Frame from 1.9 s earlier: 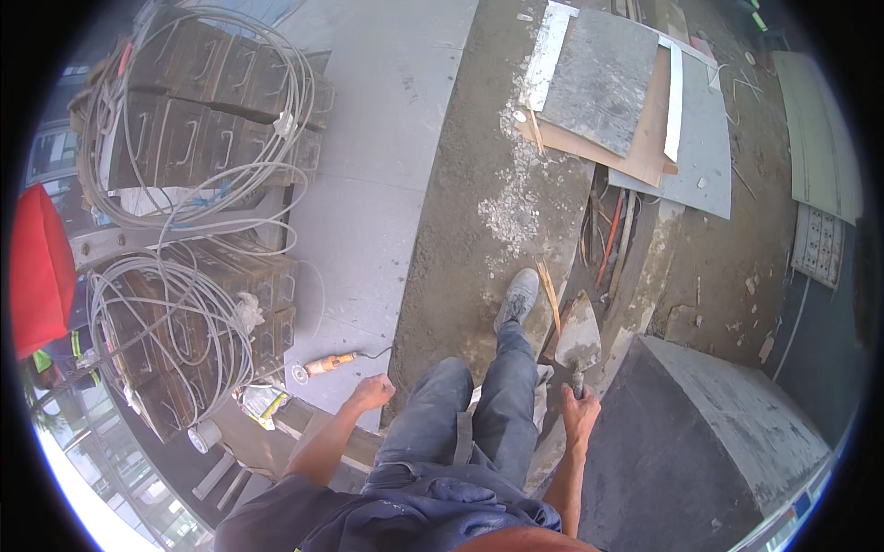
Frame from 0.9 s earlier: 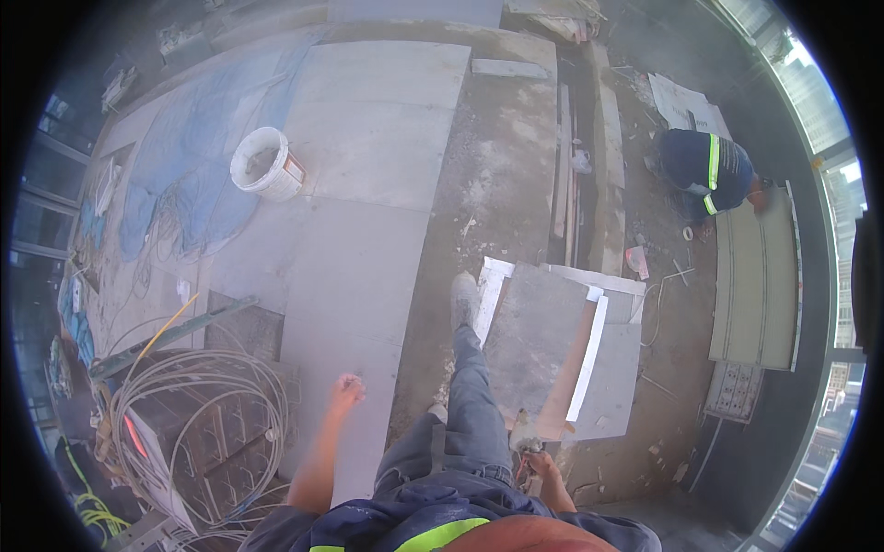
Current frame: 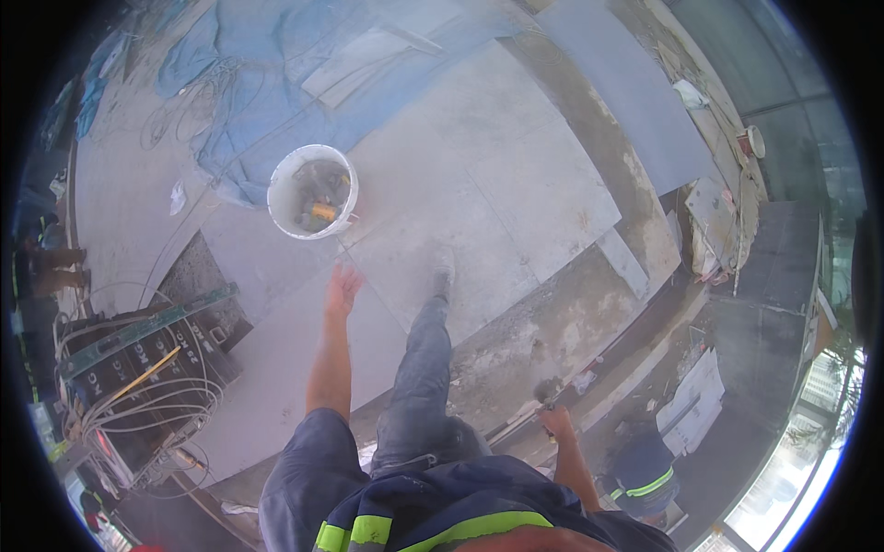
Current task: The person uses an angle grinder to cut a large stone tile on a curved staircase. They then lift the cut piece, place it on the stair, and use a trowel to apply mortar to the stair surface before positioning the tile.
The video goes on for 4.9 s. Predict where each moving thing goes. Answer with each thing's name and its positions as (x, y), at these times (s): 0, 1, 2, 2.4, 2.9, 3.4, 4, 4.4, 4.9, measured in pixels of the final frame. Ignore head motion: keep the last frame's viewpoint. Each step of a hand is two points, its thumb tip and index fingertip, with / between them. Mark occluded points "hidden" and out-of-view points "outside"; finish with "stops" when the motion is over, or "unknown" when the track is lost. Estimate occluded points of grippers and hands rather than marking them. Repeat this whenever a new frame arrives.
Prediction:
pointed steel trowel: (548, 392) (661, 279) (710, 292) (723, 126) (727, 87) (733, 91) (748, 66) (733, 68) (722, 74)
white bucket with tools and bottles: (314, 192) (500, 214) (602, 198) (631, 121) (621, 31) (664, 11) (743, 52) (727, 67) (707, 65)
left hand: (336, 266)/(339, 271) (501, 235)/(492, 234) (602, 199)/(599, 205) (635, 123)/(630, 130) (629, 34)/(622, 39) (667, 6)/(659, 6) (735, 35)/(732, 37) (719, 57)/(711, 57) (699, 80)/(695, 78)
right hand: (540, 409)/(543, 415) (658, 293)/(658, 298) (709, 290)/(706, 293) (725, 139)/(726, 145) (718, 85)/(718, 90) (724, 82)/(724, 84) (746, 58)/(742, 63) (729, 62)/(728, 68) (716, 58)/(713, 63)

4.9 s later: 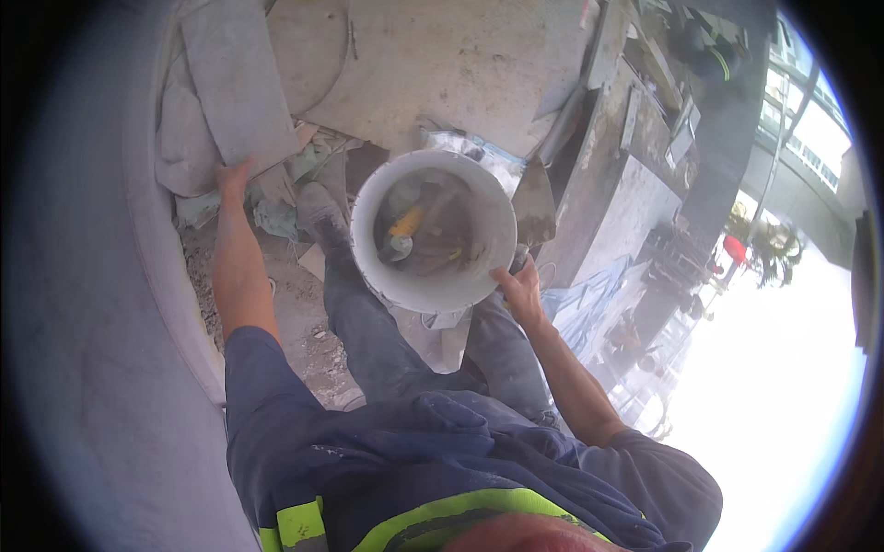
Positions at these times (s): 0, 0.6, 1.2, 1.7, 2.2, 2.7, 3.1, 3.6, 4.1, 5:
pointed steel trowel: (533, 217) (625, 307) (648, 374) (635, 385) (638, 346) (647, 313) (666, 297) (689, 273) (698, 255) (708, 232)
white bucket with tools and bottles: (434, 232) (584, 280) (660, 347) (650, 346) (652, 313) (657, 286) (675, 275) (695, 252) (700, 239) (709, 218)
rectangular grey stone tile: (238, 80) (259, 125) (626, 159) (651, 170) (674, 189) (691, 199) (694, 195) (695, 182) (719, 168) (706, 198)
left hand: (261, 148)/(236, 154) (244, 170)/(216, 155) (691, 242)/(702, 202) (685, 210)/(684, 189) (692, 199)/(690, 193) (711, 211)/(711, 203) (710, 208)/(709, 199) (705, 187)/(702, 182) (720, 185)/(719, 181) (713, 201)/(712, 199)
right hand: (498, 273)/(508, 255) (598, 321)/(597, 312) (650, 368)/(642, 372) (640, 366)/(629, 373) (644, 335)/(633, 335) (654, 304)/(643, 300) (672, 282)/(665, 285) (689, 263)/(688, 266) (698, 243)/(695, 246) (708, 230)/(706, 228)

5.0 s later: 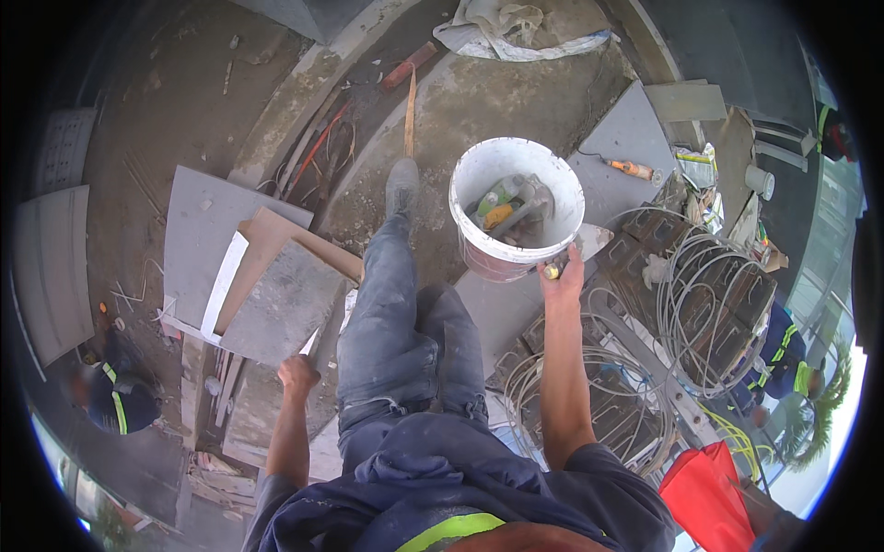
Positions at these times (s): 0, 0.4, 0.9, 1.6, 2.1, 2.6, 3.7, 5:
pointed steel trowel: (588, 244) (581, 85) (558, 102) (597, 86) (493, 74) (319, 155) (242, 234) (240, 248)
white bucket with tools and bottles: (515, 206) (510, 49) (515, 56) stops
rectangular grey stone tile: (326, 331) (321, 226) (401, 109) (539, 19) (422, 126) (325, 178) (239, 195) (240, 216)
left hand: (309, 373)/(306, 366) (302, 297)/(296, 287) (398, 181)/(363, 172) (530, 78)/(487, 73) (438, 169)/(432, 177) (353, 200)/(354, 213) (265, 229)/(276, 231) (259, 241)/(272, 241)
right hand: (573, 242)/(565, 236) (562, 90)/(552, 87) (541, 95)/(533, 100) (596, 118)/(596, 117) (521, 105)/(525, 113) (354, 162)/(371, 174) unknown

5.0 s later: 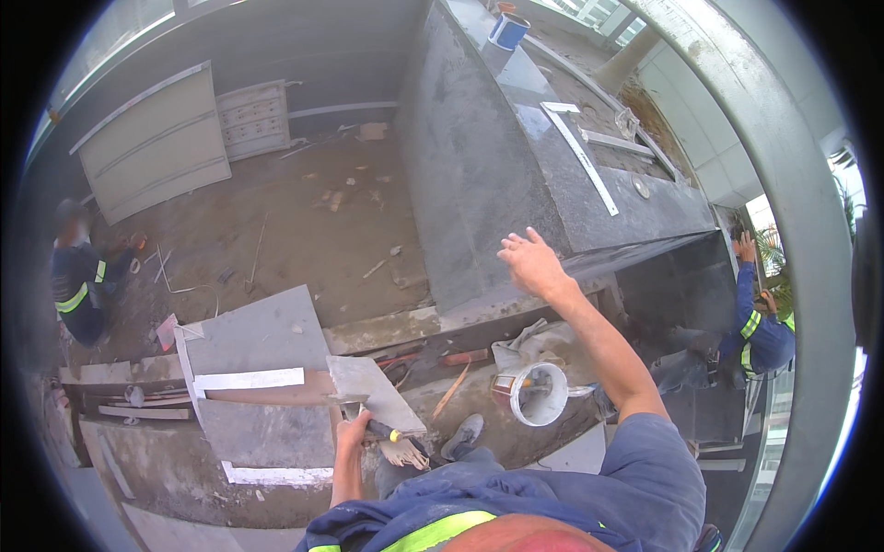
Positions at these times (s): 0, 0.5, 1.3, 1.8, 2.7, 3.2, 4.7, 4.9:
pointed steel trowel: (345, 404) (403, 414) (612, 367) (627, 378) (593, 382) (614, 430) (638, 328) (647, 301)
rectangular grey stone tile: (376, 396) (435, 391) (589, 393) (610, 384) (555, 387) (580, 376) stops
left hand: (366, 413)/(366, 418) (419, 432)/(414, 431) (555, 422)/(538, 419) (573, 405)/(559, 399) (510, 398)/(497, 387) (518, 379)/(514, 368) (497, 230)/(460, 216) (498, 298)/(461, 289)
right hand: (511, 270)/(499, 255) (455, 446)/(456, 437) (616, 414)/(605, 405) (611, 390)/(607, 394) (569, 384)/(572, 382) (596, 437)/(594, 439) (635, 351)/(632, 353) (646, 326)/(643, 328)

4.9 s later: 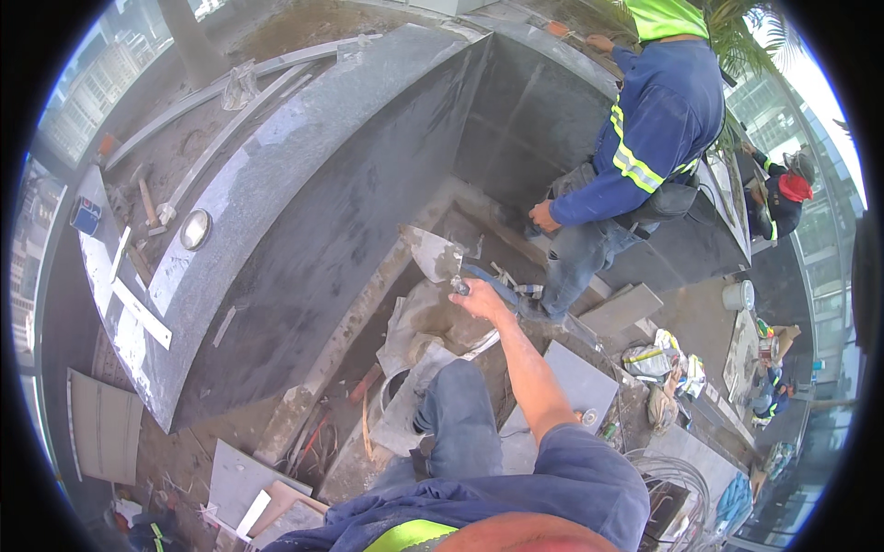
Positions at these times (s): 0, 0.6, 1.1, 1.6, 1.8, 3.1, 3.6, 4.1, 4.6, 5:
pointed steel trowel: (435, 258) (455, 308) (535, 300) (590, 220) (569, 270) hidden hidden outside outside outside
right hand: (452, 298)/(459, 294) (475, 353)/(483, 354) (566, 351)/(572, 347) (612, 278)/(617, 280) (585, 320)/(592, 324) outside unknown

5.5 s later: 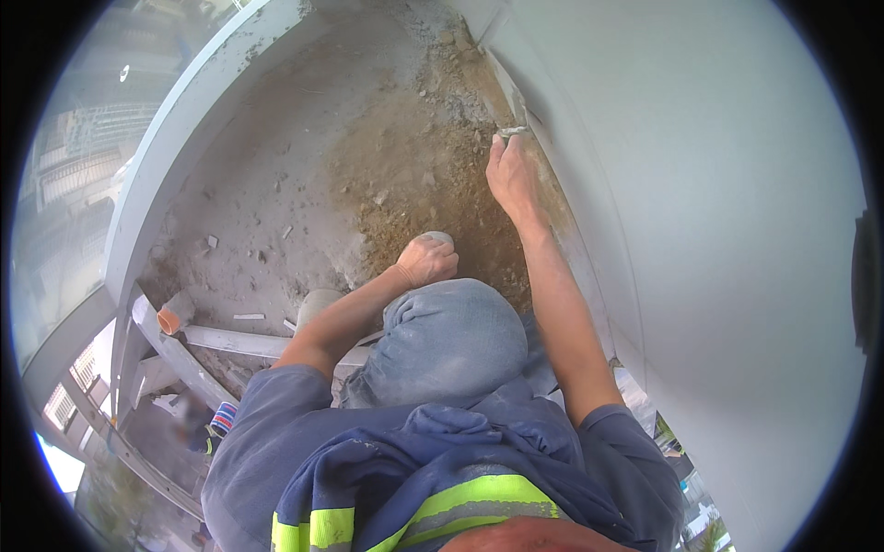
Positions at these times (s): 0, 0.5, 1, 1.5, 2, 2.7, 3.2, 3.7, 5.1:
pointed steel trowel: (510, 99) (478, 33) (456, 6) (422, 38) (420, 45) (452, 58) (480, 90) (492, 119) (434, 45)
left hand: (453, 267)/(445, 267) (457, 247)/(450, 245) stops
right hand: (486, 137)/(496, 148) (459, 62)/(475, 77) (436, 40)/(455, 53) (415, 69)/(434, 78) (411, 83)/(429, 91) (434, 92)/(453, 104) (463, 123)/(481, 134) (477, 152)/(493, 165) (418, 75)/(431, 92)

